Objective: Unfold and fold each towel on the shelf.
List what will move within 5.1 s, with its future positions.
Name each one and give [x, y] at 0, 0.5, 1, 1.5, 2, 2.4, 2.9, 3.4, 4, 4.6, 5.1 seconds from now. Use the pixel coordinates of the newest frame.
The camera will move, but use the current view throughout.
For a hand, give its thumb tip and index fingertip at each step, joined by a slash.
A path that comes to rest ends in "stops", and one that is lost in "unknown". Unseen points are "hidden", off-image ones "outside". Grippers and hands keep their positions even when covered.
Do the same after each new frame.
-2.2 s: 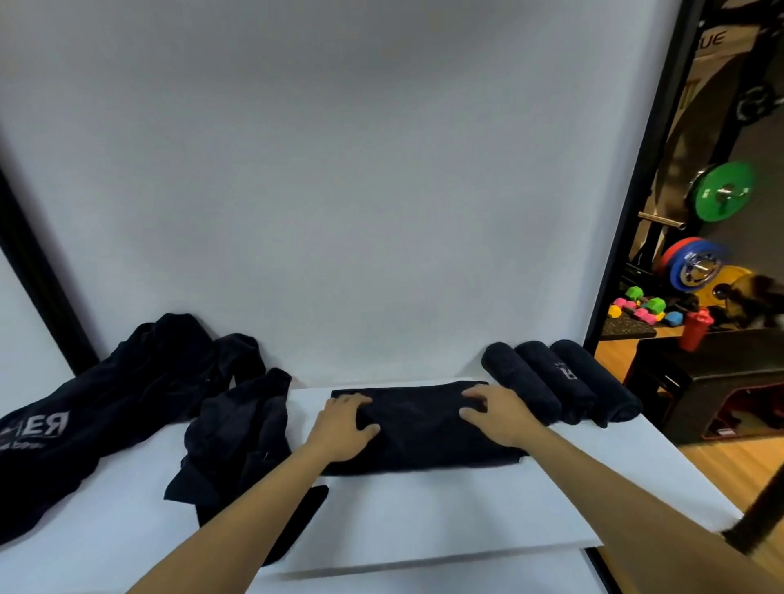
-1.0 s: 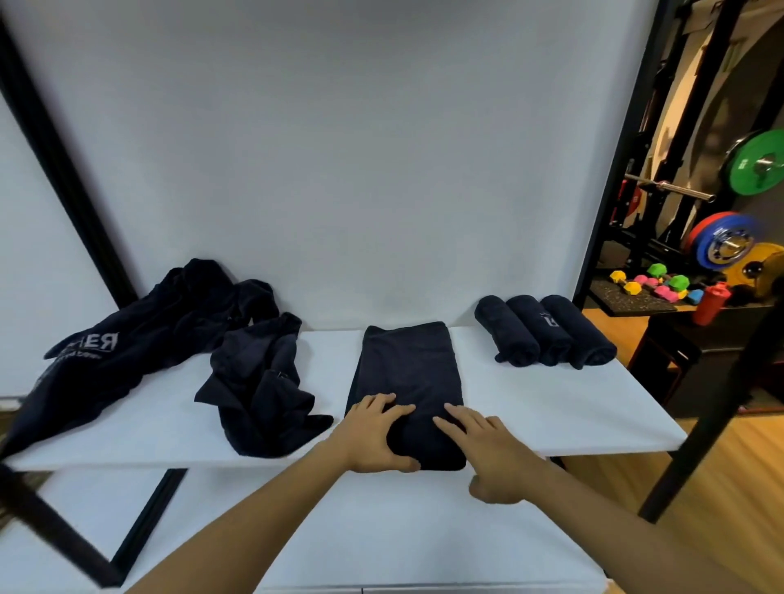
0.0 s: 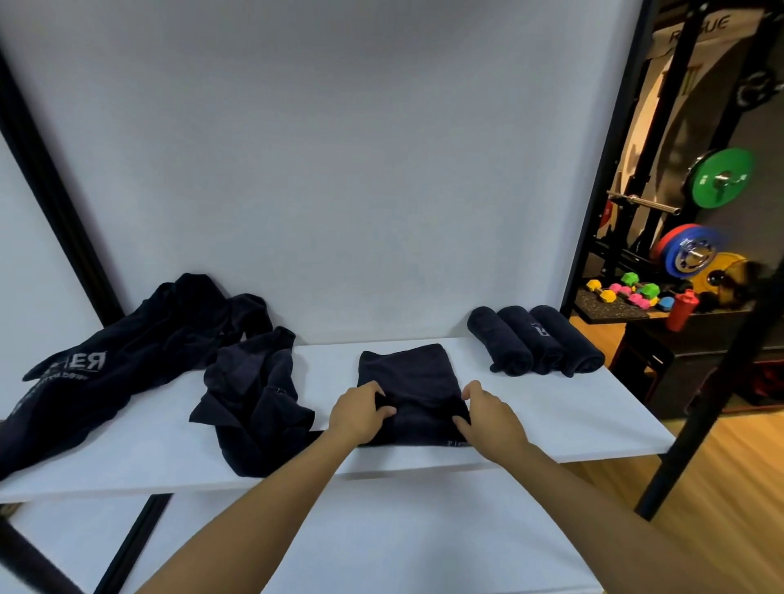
dark navy towel: [413, 396] [409, 388] [411, 383] [402, 370] [414, 374] [417, 364] [414, 357] [411, 351] [432, 368] [470, 345] [471, 340]
left hand: [393, 406]/[381, 397] [418, 433]/[411, 422] [412, 399]/[407, 394] [408, 376]/[394, 388] [406, 379]/[406, 377] [416, 376]/[418, 354] [411, 383]/[403, 360] [407, 374]/[399, 358] [422, 382]/[423, 361] [471, 338]/[477, 325] [462, 341]/[474, 319]
right hand: [457, 411]/[462, 395] [450, 413]/[440, 407] [437, 416]/[436, 401] [440, 421]/[436, 383] [435, 377]/[431, 362] [431, 374]/[428, 360] [436, 379]/[427, 351] [428, 368]/[428, 352] [453, 395]/[453, 367] [468, 393]/[481, 365] [469, 382]/[481, 361]

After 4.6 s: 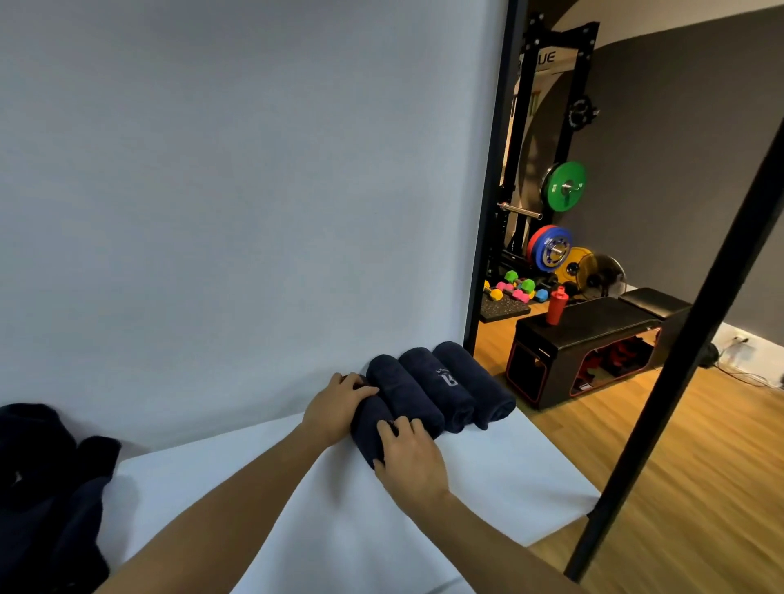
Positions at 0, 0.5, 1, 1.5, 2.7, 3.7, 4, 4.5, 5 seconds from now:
dark navy towel: [61, 545] [61, 545] [61, 545] [92, 590] [240, 521] [228, 507] [214, 449] [230, 511] [236, 486]
left hand: [371, 404]/[377, 384] [361, 407]/[372, 376] [139, 462]/[138, 425] outside [191, 518]/[155, 522] [177, 460]/[181, 453] [110, 374]/[126, 367] [150, 493]/[142, 519] [45, 475]/[70, 476]
right hand: [374, 485]/[386, 442] [375, 467]/[386, 435] [182, 491]/[201, 466] [112, 548]/[121, 566] [226, 501]/[249, 497] [243, 462]/[244, 476] [245, 385]/[241, 387] [280, 485]/[306, 502] [319, 423]/[311, 433]

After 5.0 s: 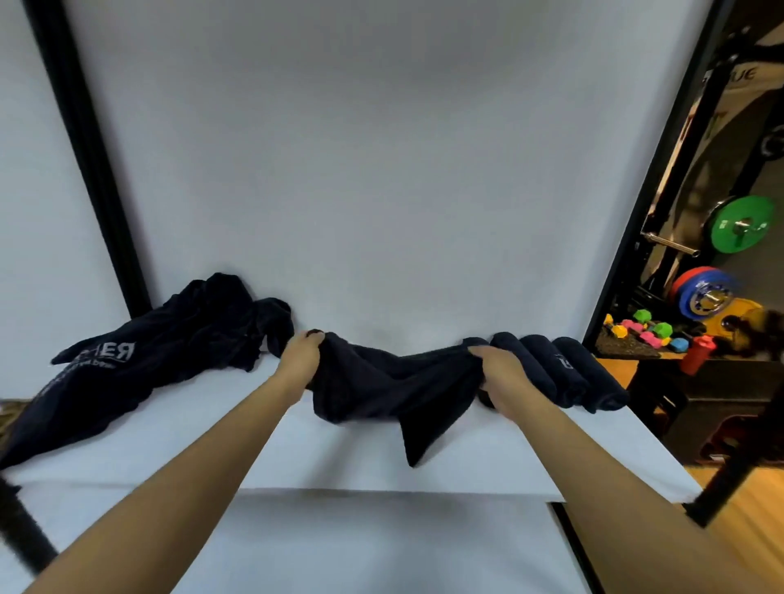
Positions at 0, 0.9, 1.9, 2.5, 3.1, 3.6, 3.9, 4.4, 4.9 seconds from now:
dark navy towel: [394, 382] [410, 370] [405, 386] [410, 367] [398, 273] [402, 430] [402, 419] [390, 400] [374, 399]
left hand: [320, 325]/[326, 331] [316, 265]/[327, 255] [325, 336]/[328, 319] [301, 242]/[288, 219] [291, 225]/[289, 226] [290, 404]/[288, 407] [302, 375]/[302, 374] [359, 381]/[360, 363] [342, 397]/[343, 392]
right hand: [473, 344]/[465, 349] [499, 293]/[498, 272] [486, 352]/[483, 332] [528, 261]/[526, 251] [516, 249]/[512, 245] [506, 412]/[503, 409] [501, 386]/[499, 382] [419, 403]/[423, 396] [406, 389]/[406, 383]

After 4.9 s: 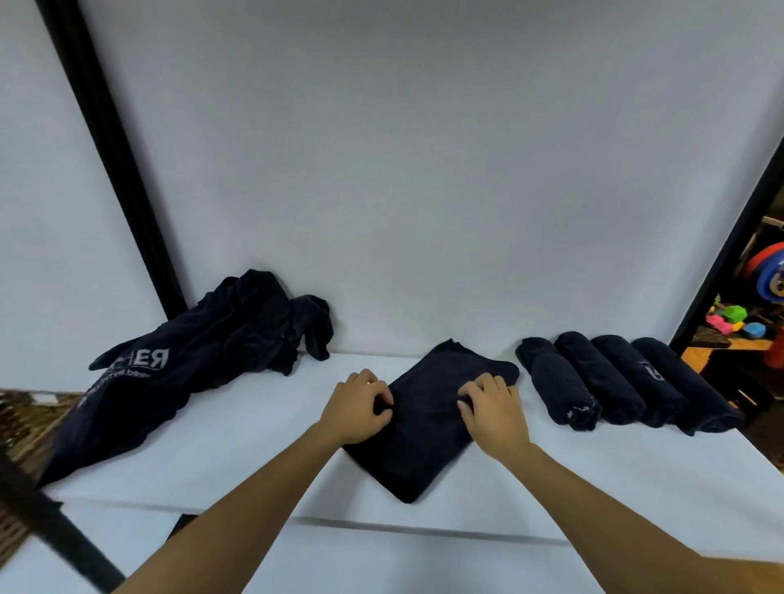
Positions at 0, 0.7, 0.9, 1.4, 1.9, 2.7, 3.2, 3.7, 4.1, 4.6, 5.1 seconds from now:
dark navy towel: [426, 416] [431, 429] [431, 440] [448, 436] [443, 432] [446, 428] [460, 435] [459, 431] [463, 426] [463, 418] [448, 395]
left hand: [389, 411]/[389, 404] [400, 467]/[396, 459] [425, 502]/[399, 479] [433, 488]/[433, 484] [423, 451]/[401, 432] [450, 455]/[433, 458] [457, 486]/[453, 453] [454, 449]/[456, 437] [446, 458]/[451, 430] [448, 414]/[452, 405] [442, 377]/[441, 387]
right hand: [461, 402]/[460, 394] [468, 539]/[462, 472] [485, 536]/[472, 502] [504, 481]/[514, 487] [485, 513]/[480, 483] [483, 495]/[485, 469] [499, 488]/[489, 475] [490, 473]/[483, 438] [487, 454]/[486, 424] [470, 436]/[477, 404] [473, 398]/[468, 376]

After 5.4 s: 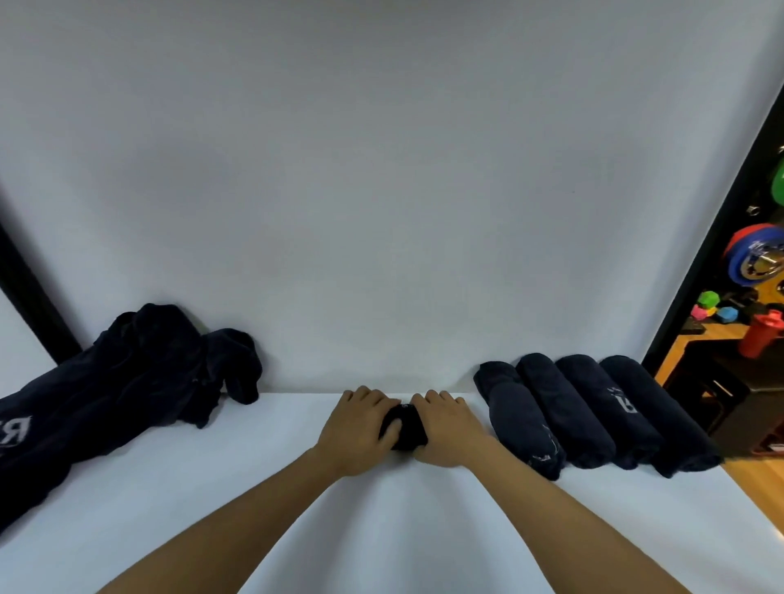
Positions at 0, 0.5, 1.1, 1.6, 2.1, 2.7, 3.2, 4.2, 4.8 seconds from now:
dark navy towel: [405, 426] [401, 411] [455, 431] [470, 412] [467, 406] [470, 419] stops
dark navy towel: [218, 364] [218, 364] [218, 364] [218, 364] [218, 364] [218, 364] [210, 366] [320, 388] [335, 381]
dark navy towel with white logo: [83, 402] [83, 402] [83, 402] [83, 402] [83, 402] [83, 402] [75, 439] [122, 423] [49, 468]
left hand: [397, 424]/[396, 410] [395, 431]/[393, 398] [436, 426]/[459, 401] [460, 398]/[481, 390] [447, 399]/[474, 379] [264, 402]/[272, 378] [132, 411]/[128, 369] [164, 336]/[163, 330] [299, 433]/[291, 395]
right hand: [417, 446]/[417, 411] [406, 430]/[420, 403] [447, 453]/[476, 434] [456, 469]/[480, 440] [452, 476]/[474, 449] [307, 413]/[325, 391] [227, 371]/[236, 363] [410, 320]/[413, 314] [378, 300]/[369, 293]

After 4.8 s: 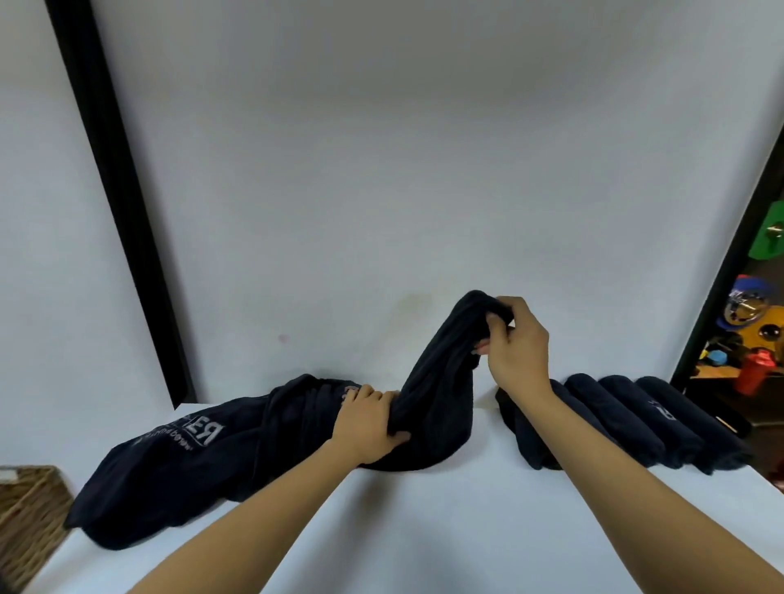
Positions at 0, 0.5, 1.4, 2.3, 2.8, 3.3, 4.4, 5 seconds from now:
dark navy towel: [439, 386] [436, 312] [437, 468] [450, 481] [447, 430] [448, 479] [442, 505] [440, 509]
dark navy towel with white logo: [214, 453] [244, 454] stops
left hand: [405, 432]/[389, 402] [379, 305]/[379, 312] [413, 431]/[406, 458] [429, 461]/[424, 472] [415, 413]/[424, 414] [439, 469]/[445, 464] [399, 465]/[405, 467] [372, 479]/[393, 445]
right hand: [496, 315]/[488, 310] [505, 303]/[505, 303] [434, 449]/[455, 465] [460, 477]/[485, 476] [509, 395]/[526, 387] [466, 449]/[476, 445] [485, 475]/[490, 493] [467, 463]/[473, 471]

